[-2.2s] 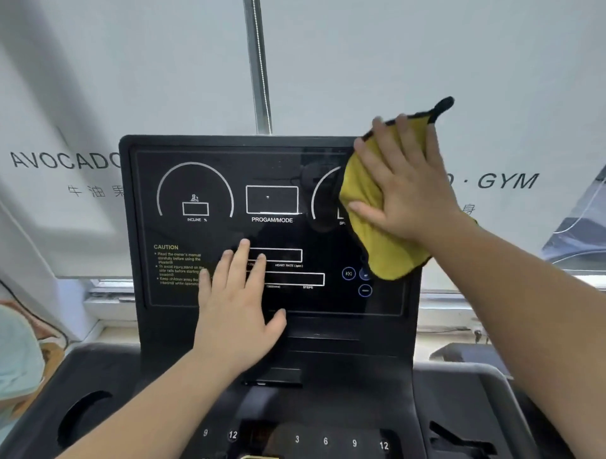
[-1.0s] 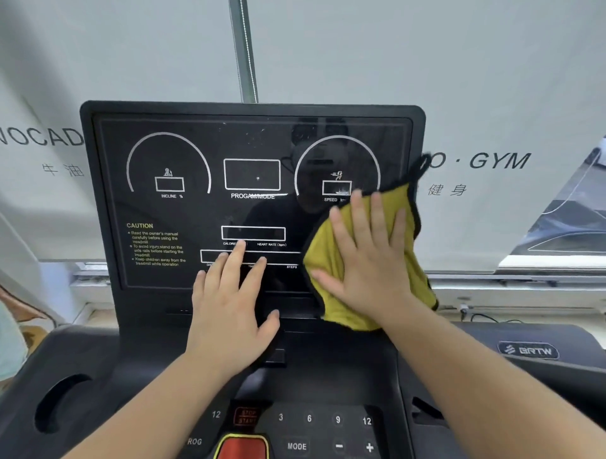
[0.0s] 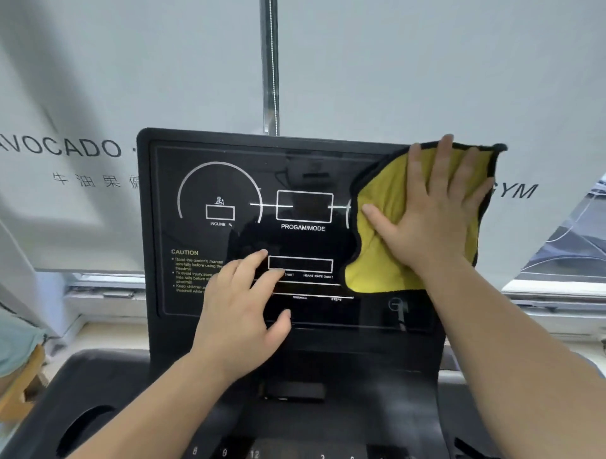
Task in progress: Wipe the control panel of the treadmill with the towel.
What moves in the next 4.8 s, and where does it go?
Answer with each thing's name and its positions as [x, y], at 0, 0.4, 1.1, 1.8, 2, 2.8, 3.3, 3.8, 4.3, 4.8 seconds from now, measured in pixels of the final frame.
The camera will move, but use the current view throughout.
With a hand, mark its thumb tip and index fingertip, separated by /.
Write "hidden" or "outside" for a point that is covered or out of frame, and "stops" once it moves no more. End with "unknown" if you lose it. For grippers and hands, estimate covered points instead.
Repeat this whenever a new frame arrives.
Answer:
yellow and dark gray towel: [420, 217] [317, 197] [284, 193] [307, 191] [221, 186] [291, 268] [238, 354] [340, 389] [305, 384] outside
left hand: [285, 314]/[277, 275] [220, 295]/[208, 253] [178, 298]/[173, 255] [166, 297]/[145, 289] [154, 298]/[139, 288] [153, 345]/[153, 317] [160, 381]/[160, 345] [213, 415]/[215, 363] [250, 424]/[247, 357] [248, 456]/[246, 396]
right hand: [364, 205]/[416, 146] [255, 176]/[316, 119] [228, 169]/[282, 117] [255, 155]/[297, 122] [158, 163]/[202, 120] [247, 246]/[301, 203] [202, 366]/[204, 316] [294, 392]/[324, 341] [294, 395]/[308, 342] outside/[359, 408]

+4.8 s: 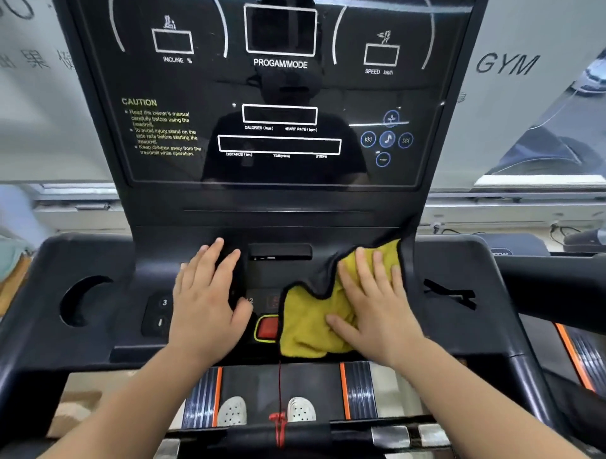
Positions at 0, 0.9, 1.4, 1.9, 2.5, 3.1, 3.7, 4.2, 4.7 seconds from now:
yellow and dark gray towel: [345, 305] [343, 328] [344, 325] [396, 174] [360, 313] [348, 311] [386, 285] [341, 314] [354, 301]
left hand: [242, 299]/[234, 257] [317, 320]/[305, 307] [323, 265]/[325, 271] [343, 142]/[345, 144] [334, 358]/[327, 349] [333, 266]/[323, 269] [255, 278]/[244, 268] [230, 294]/[211, 282] [208, 302]/[196, 289]
right hand: [328, 313]/[342, 262] [333, 359]/[329, 306] [357, 286]/[349, 268] [460, 174]/[456, 171] [348, 317]/[355, 301] [374, 311]/[375, 281] [358, 289]/[393, 255] [318, 350]/[334, 276] [297, 305]/[335, 251]

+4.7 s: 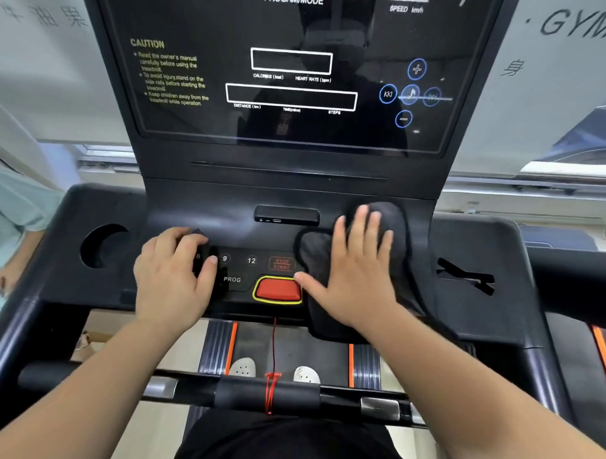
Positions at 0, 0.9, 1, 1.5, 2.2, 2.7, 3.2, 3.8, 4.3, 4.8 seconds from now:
yellow and dark gray towel: [358, 273] [260, 280] [236, 272] [221, 284] [182, 276] [178, 244] [206, 221] [202, 222] [238, 214] [208, 142]
left hand: [210, 257]/[201, 245] [131, 257]/[139, 242] [127, 255]/[137, 240] [113, 246]/[127, 234] [107, 222]/[120, 215] [98, 192]/[114, 178] [115, 157]/[133, 139] [121, 148]/[125, 121] [124, 146]/[120, 112] [86, 76]/[96, 50]
right hand: [297, 270]/[344, 221] [204, 281]/[257, 230] [176, 287]/[218, 234] [182, 285]/[237, 236] [142, 299]/[171, 243] [138, 244]/[160, 187] [190, 223]/[220, 157] [184, 218]/[199, 160] [212, 198]/[261, 150] [183, 165]/[155, 107]

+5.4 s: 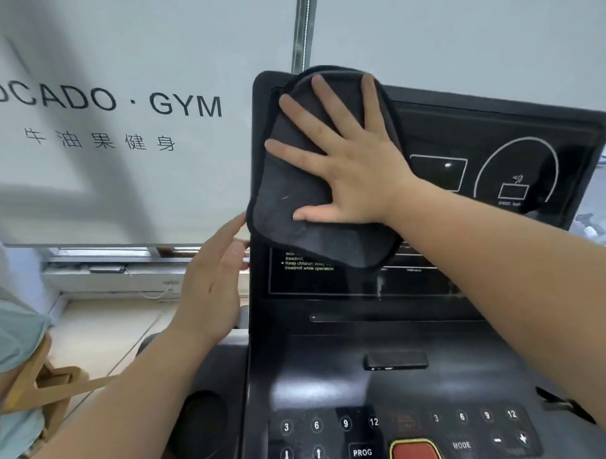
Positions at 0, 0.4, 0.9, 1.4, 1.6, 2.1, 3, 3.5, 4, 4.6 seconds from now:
yellow and dark gray towel: [328, 170] [309, 259] [327, 143] [310, 270] [314, 294] [361, 174] [386, 175] [385, 288] [436, 174] [446, 282]
left hand: [233, 240]/[254, 212] [226, 241]/[247, 216] [225, 242]/[253, 214] [220, 246]/[237, 222] [241, 232]/[238, 200] [285, 241]/[249, 200] [322, 274]/[275, 220] [332, 284]/[286, 224] [343, 287]/[312, 228] [404, 311]/[384, 255]
right hand: [294, 206]/[275, 134] [282, 294]/[262, 237] [298, 176]/[282, 96] [284, 315]/[265, 249] [295, 326]/[268, 274] [319, 200]/[336, 117] [352, 182]/[372, 112] [352, 298]/[367, 242] [402, 185]/[414, 113] [421, 305]/[401, 262]

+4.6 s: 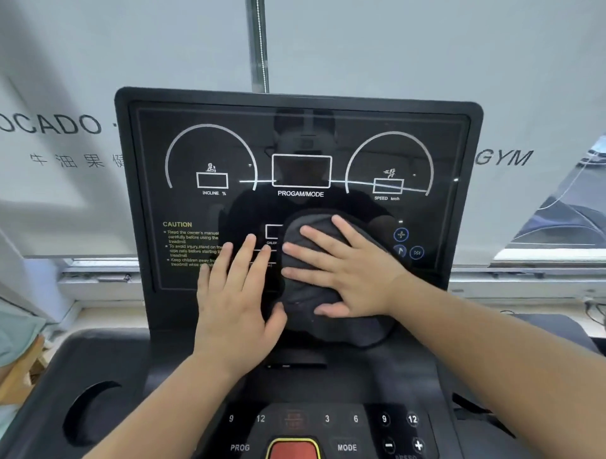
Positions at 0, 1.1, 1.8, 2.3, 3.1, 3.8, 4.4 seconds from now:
yellow and dark gray towel: [337, 279] [396, 212] [394, 283] [416, 172] [390, 345] [378, 415] [376, 428]
left hand: [278, 306]/[264, 251] [326, 330]/[308, 279] [316, 334]/[305, 283] [313, 337]/[304, 284] [291, 364]/[286, 314] [264, 398]/[259, 344] [204, 426]/[203, 380]
right hand: [316, 303]/[288, 259] [370, 233]/[359, 174] [366, 297]/[371, 243] [392, 176]/[426, 115] [356, 353]/[354, 308] [338, 430]/[363, 363] [335, 436]/[366, 373]

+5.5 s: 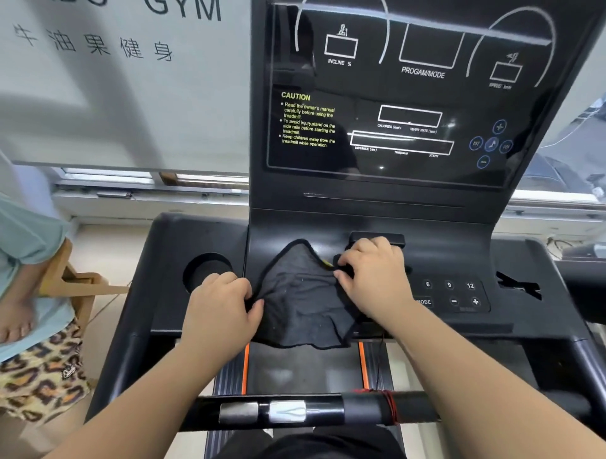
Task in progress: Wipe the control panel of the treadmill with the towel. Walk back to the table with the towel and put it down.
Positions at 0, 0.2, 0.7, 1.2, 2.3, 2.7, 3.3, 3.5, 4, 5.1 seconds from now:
yellow and dark gray towel: [303, 298] [307, 297] [364, 298] [430, 335] outside hidden hidden hidden hidden hidden
left hand: [258, 313]/[242, 312] [259, 298]/[243, 305] [287, 332]/[280, 336] [376, 303]/[370, 290] outside unknown
right hand: [337, 280]/[344, 271] [339, 264]/[348, 265] [418, 236]/[421, 236] [521, 289]/[519, 285] unknown

